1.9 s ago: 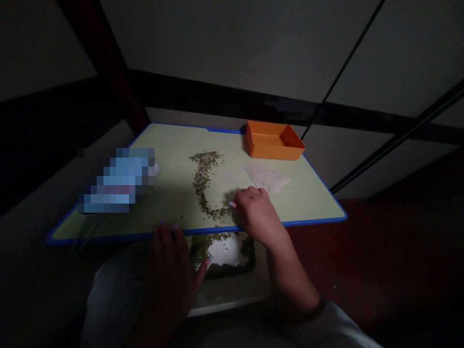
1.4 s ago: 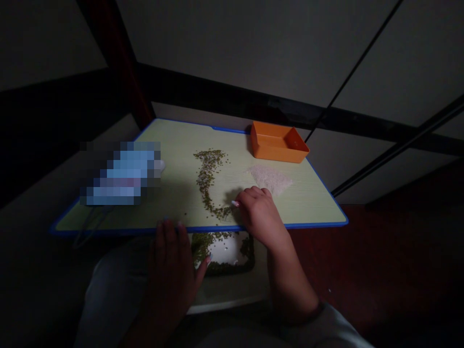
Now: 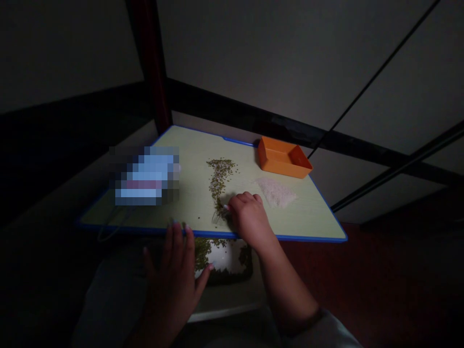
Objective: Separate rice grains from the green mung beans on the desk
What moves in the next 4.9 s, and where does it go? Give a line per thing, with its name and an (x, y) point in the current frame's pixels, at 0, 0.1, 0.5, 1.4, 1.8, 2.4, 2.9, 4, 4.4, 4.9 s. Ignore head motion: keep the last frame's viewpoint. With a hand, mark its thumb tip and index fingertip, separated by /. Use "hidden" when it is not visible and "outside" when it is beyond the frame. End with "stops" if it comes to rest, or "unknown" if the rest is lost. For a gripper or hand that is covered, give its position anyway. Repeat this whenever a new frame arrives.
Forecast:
small clear plastic scraper: (220, 215) (219, 216) (213, 210) (201, 215) (244, 194) (242, 199) (247, 209) (246, 216) (247, 211) (249, 203)
right hand: (229, 207)/(229, 211) (228, 209)/(227, 214) (223, 203)/(224, 208) (210, 208)/(208, 212) (258, 194)/(253, 198) (249, 195)/(248, 200) (252, 203)/(252, 207) (252, 209)/(250, 214) (254, 207)/(253, 212) (259, 201)/(255, 205)

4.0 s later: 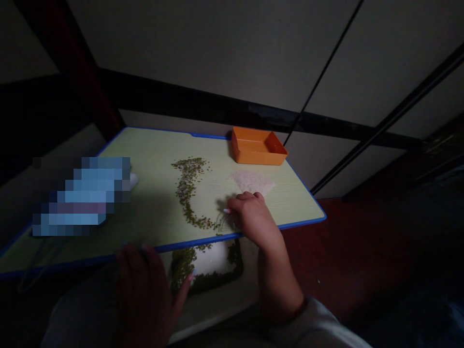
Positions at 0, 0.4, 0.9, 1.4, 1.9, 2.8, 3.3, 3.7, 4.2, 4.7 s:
small clear plastic scraper: (223, 217) (222, 212) (225, 202) (221, 211) (224, 213) (224, 210) (224, 215) (223, 220) (222, 218) (229, 209)
right hand: (227, 208)/(227, 214) (229, 206)/(229, 211) (234, 198)/(232, 203) (229, 203)/(225, 207) (233, 206)/(228, 212) (233, 203)/(231, 209) (231, 207)/(229, 213) (230, 211)/(229, 218) (229, 211)/(230, 216) (239, 203)/(237, 208)

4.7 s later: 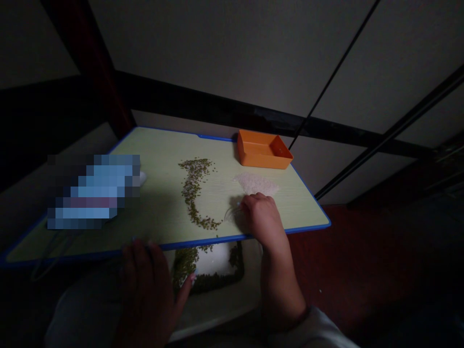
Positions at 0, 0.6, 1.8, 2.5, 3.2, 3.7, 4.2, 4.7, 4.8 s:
small clear plastic scraper: (233, 211) (229, 212) (223, 200) (229, 211) (226, 218) (230, 213) (221, 211) (225, 219) (225, 219)
right hand: (243, 205)/(241, 210) (238, 208)/(239, 211) (231, 196)/(231, 200) (236, 204)/(234, 209) (232, 213)/(233, 218) (238, 207)/(239, 213) (228, 203)/(229, 209) (231, 210)/(230, 217) (231, 211)/(230, 218)

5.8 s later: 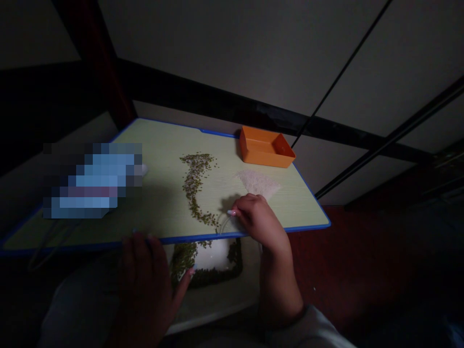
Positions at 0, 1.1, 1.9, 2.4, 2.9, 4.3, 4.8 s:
small clear plastic scraper: (225, 218) (233, 209) (225, 215) (221, 217) (212, 221) (225, 198) (247, 190)
right hand: (232, 210)/(233, 219) (242, 203)/(241, 209) (232, 208)/(233, 215) (229, 209)/(229, 217) (220, 213)/(221, 219) (238, 195)/(237, 200) (255, 188)/(253, 193)

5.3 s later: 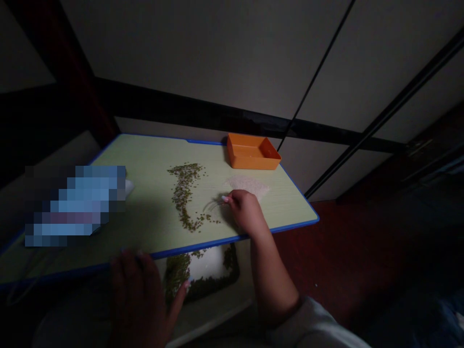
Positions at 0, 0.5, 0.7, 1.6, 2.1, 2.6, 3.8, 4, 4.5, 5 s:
small clear plastic scraper: (215, 202) (209, 210) (220, 207) (221, 211) (219, 208) (223, 200) (226, 192) (218, 201) (208, 205) (213, 208)
right hand: (227, 197)/(225, 203) (220, 204)/(221, 211) (230, 201)/(230, 207) (230, 206)/(231, 211) (230, 203)/(231, 208) (234, 198)/(234, 204) (239, 192)/(239, 196) (228, 196)/(230, 201) (215, 199)/(218, 203) (220, 202)/(222, 208)

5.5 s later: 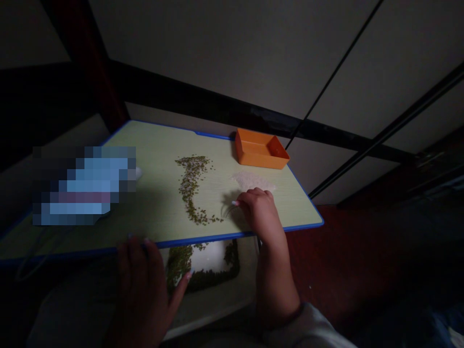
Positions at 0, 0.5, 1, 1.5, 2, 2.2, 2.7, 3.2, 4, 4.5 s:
small clear plastic scraper: (228, 208) (227, 216) (227, 211) (227, 213) (225, 211) (229, 210) (223, 208) (227, 210) (223, 215) (219, 218)
right hand: (235, 201)/(236, 207) (234, 209)/(236, 214) (234, 204)/(236, 209) (234, 206)/(236, 212) (233, 206)/(235, 211) (238, 204)/(238, 209) (232, 202)/(233, 206) (235, 204)/(235, 209) (231, 209)/(233, 215) (226, 210)/(229, 217)

